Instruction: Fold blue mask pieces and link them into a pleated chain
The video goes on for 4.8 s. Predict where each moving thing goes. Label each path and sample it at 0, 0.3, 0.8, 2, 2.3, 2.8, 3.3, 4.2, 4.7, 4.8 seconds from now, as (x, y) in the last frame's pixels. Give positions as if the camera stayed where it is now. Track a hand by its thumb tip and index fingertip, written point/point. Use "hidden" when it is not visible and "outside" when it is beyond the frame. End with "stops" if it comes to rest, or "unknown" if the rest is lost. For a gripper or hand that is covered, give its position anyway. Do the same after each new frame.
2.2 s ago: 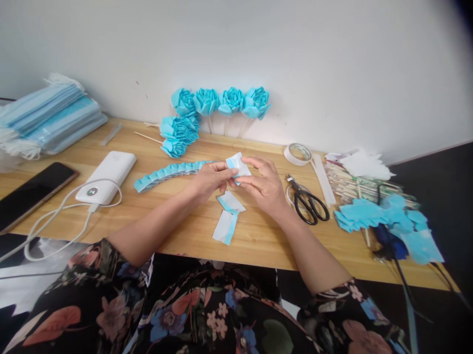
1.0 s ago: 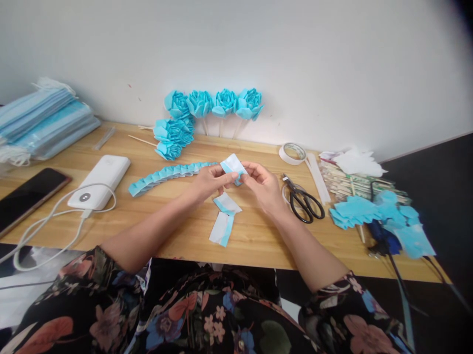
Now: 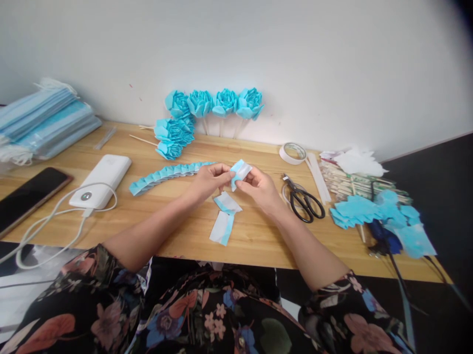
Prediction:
blue and white mask piece: (239, 172) (241, 180) (238, 182) (233, 182) (236, 178) (234, 179) (242, 174) stops
right hand: (236, 181)/(235, 172) (239, 178)/(239, 172) (242, 176)/(243, 174) (244, 179)/(239, 180) (251, 167)/(240, 168) (234, 180)/(234, 182) (241, 174)/(242, 179) (247, 169)/(240, 178) (248, 169)/(246, 173) (250, 168)/(247, 168)

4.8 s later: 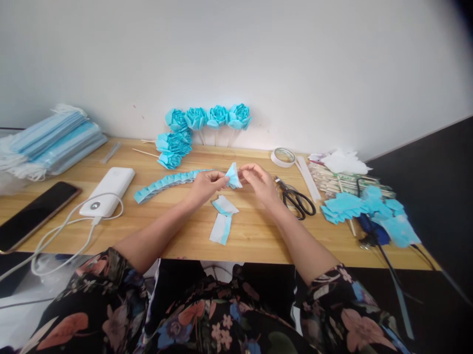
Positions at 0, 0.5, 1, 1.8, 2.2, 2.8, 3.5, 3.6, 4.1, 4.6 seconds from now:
blue and white mask piece: (234, 176) (235, 179) (234, 179) (242, 170) (244, 168) (236, 173) (236, 178) stops
right hand: (242, 171)/(240, 173) (236, 176)/(238, 180) (241, 171)/(238, 167) (242, 169)/(243, 175) (244, 167)/(245, 171) (236, 174)/(238, 177) (234, 177)/(239, 183) (235, 177)/(239, 183) (269, 155)/(264, 157) (248, 186)/(241, 174)

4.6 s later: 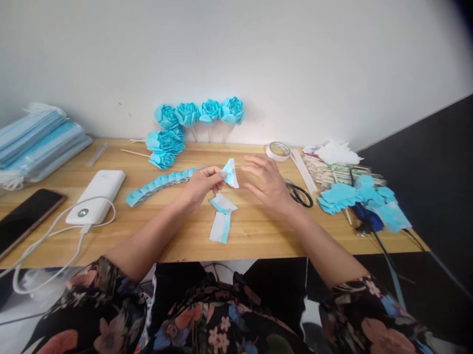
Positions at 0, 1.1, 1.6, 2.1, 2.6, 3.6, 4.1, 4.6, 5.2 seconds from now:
blue and white mask piece: (230, 174) (229, 172) (231, 172) (230, 173) (231, 178) (233, 184) (233, 183) (233, 181) (234, 185)
left hand: (230, 174)/(224, 182) (232, 174)/(226, 179) (232, 174)/(226, 180) (233, 178)/(226, 183) (235, 184)/(224, 189) (239, 185)/(227, 189) (236, 182)/(228, 187) (237, 186)/(228, 190) (240, 186)/(229, 191)
right hand: (246, 183)/(238, 170) (233, 178)/(236, 178) (234, 177)/(232, 176) (232, 178)/(233, 180) (233, 178)/(231, 178) (240, 179)/(227, 181) (242, 177)/(228, 176) (236, 179)/(233, 176) (239, 180)/(230, 182)

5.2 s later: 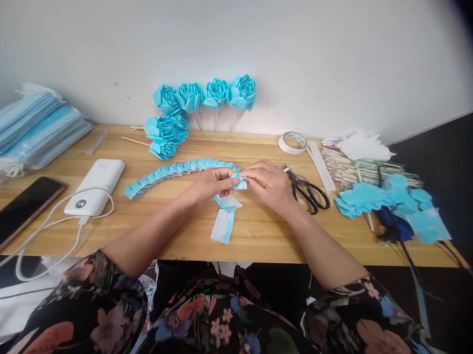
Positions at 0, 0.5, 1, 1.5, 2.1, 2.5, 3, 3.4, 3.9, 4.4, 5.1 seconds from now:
blue and white mask piece: (239, 182) (241, 180) (238, 181) (233, 172) (236, 172) (236, 172) (238, 175) (240, 177) (233, 172) stops
left hand: (246, 184)/(234, 187) (244, 181)/(233, 188) (243, 179)/(233, 184) (241, 172)/(231, 178) (242, 173)/(234, 179) (241, 173)/(232, 180) (244, 174)/(234, 181) (245, 175)/(236, 182) (237, 168)/(231, 176) (240, 171)/(231, 178) (242, 174)/(234, 182)
right hand: (246, 176)/(235, 178) (250, 175)/(234, 177) (249, 176)/(232, 176) (244, 178)/(245, 172) (243, 176)/(246, 174) (243, 172)/(240, 174) (243, 173)/(244, 176) (243, 172)/(244, 162) (247, 175)/(240, 165) (239, 177)/(238, 179) (238, 179)/(241, 171)

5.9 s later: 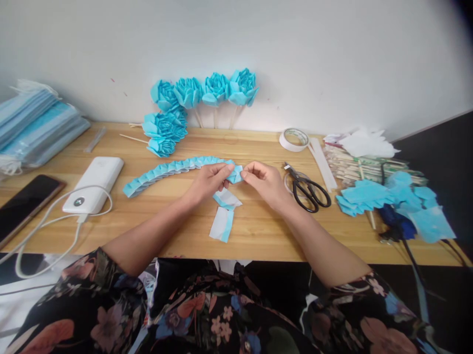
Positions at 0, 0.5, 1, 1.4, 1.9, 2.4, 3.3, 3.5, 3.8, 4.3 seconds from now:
left hand: (238, 166)/(230, 182) (242, 175)/(233, 181) (235, 171)/(229, 176) (234, 171)/(229, 177) (234, 172)/(229, 176) (236, 176)/(229, 180) stops
right hand: (240, 173)/(245, 179) (240, 173)/(244, 179) (297, 163)/(292, 159) (290, 168)/(288, 167) (292, 167)/(289, 169) (295, 160)/(293, 161) (245, 178)/(236, 179) (245, 179)/(236, 180) (244, 181)/(234, 181) (249, 177)/(240, 173)

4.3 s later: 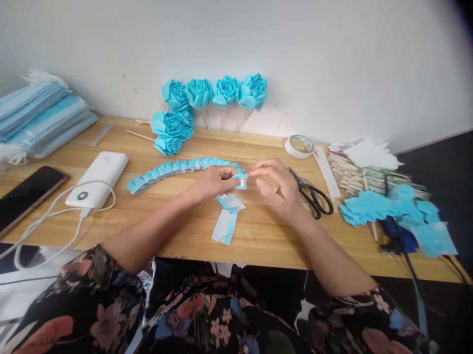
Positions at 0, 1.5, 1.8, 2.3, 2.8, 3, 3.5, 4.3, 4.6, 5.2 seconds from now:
right hand: (256, 181)/(247, 177) (249, 180)/(248, 161) (253, 178)/(251, 174) (252, 177)/(251, 182) (261, 171)/(254, 168) (253, 178)/(250, 171) (294, 163)/(286, 153) (302, 175)/(298, 177) (300, 172)/(296, 173) (256, 178)/(248, 180)

